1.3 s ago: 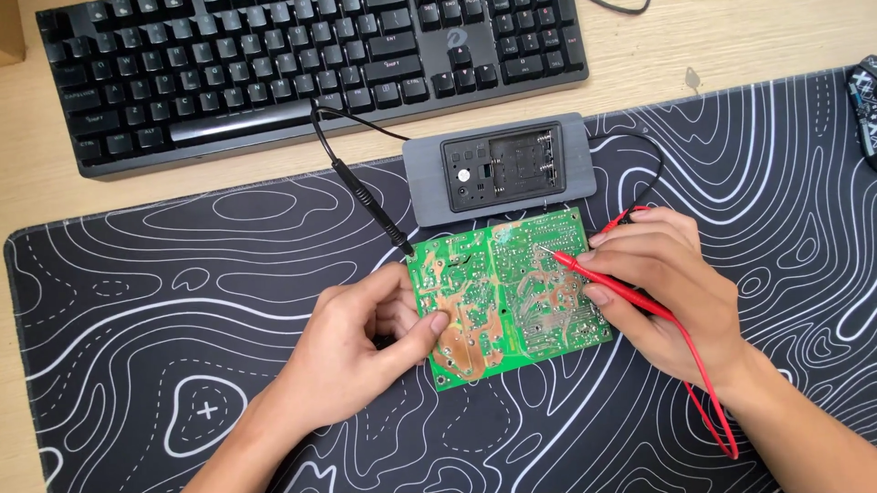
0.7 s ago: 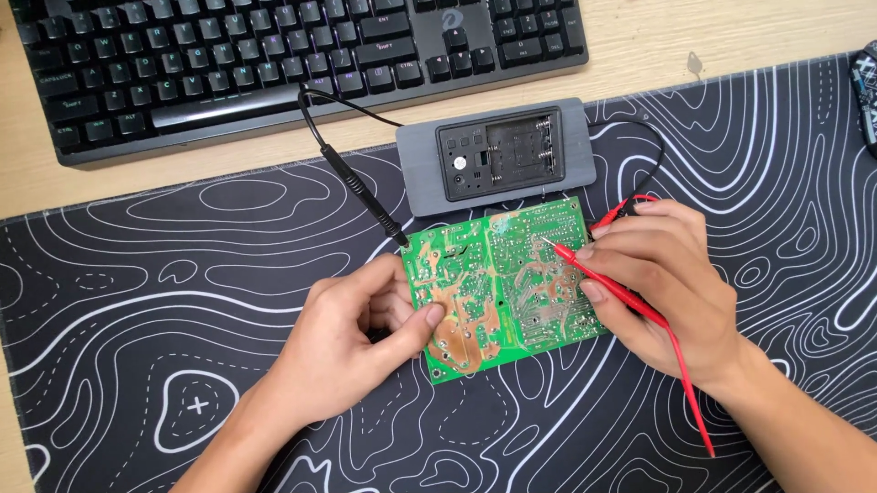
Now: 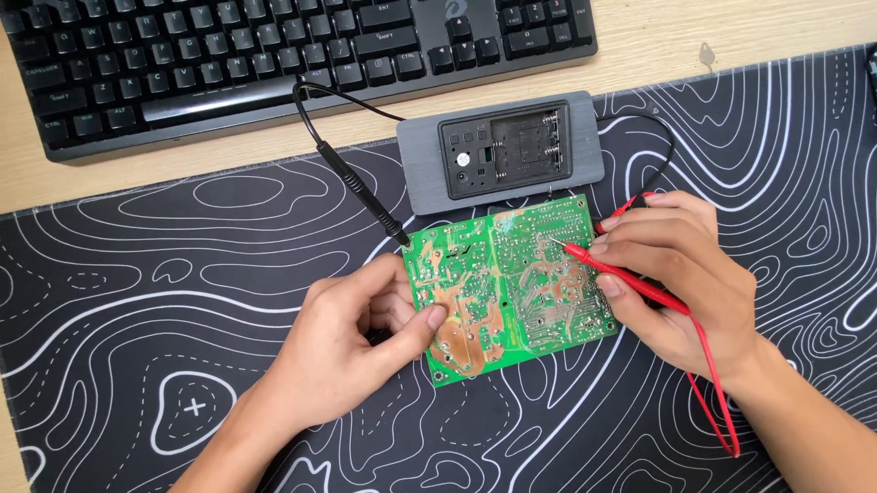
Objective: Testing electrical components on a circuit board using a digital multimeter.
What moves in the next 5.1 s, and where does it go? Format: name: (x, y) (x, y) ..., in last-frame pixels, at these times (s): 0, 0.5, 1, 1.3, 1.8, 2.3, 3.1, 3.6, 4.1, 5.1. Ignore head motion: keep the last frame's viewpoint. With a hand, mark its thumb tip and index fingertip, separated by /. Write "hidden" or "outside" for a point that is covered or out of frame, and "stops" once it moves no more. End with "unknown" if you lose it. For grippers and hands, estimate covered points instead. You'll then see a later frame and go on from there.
red multimeter test probe: (621, 275) (621, 271) (629, 262) (632, 260) (635, 259) (642, 258) (648, 257) (653, 256) (658, 257) (638, 293)
right hand: (600, 273)/(598, 260) (604, 269)/(598, 255) (613, 262)/(601, 248) (614, 258)/(602, 249) (616, 258)/(607, 251) (621, 256)/(613, 248) (629, 256)/(623, 254) (636, 255)/(627, 255) (640, 256)/(633, 255) (623, 323)/(616, 282)

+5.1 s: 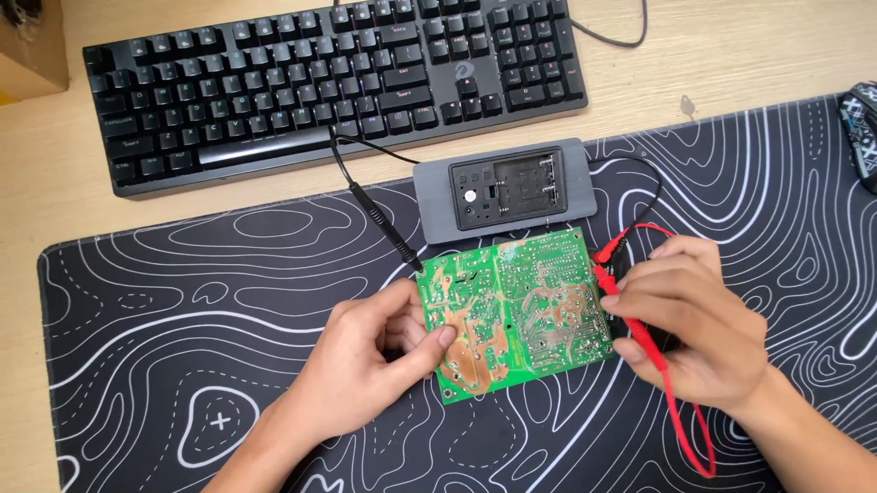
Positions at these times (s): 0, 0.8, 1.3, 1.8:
red multimeter test probe: (629, 316) (612, 345) (600, 369) (587, 367)
right hand: (616, 344)/(609, 307) (625, 370)/(590, 338) (615, 405)/(575, 361) (605, 402)/(564, 359)

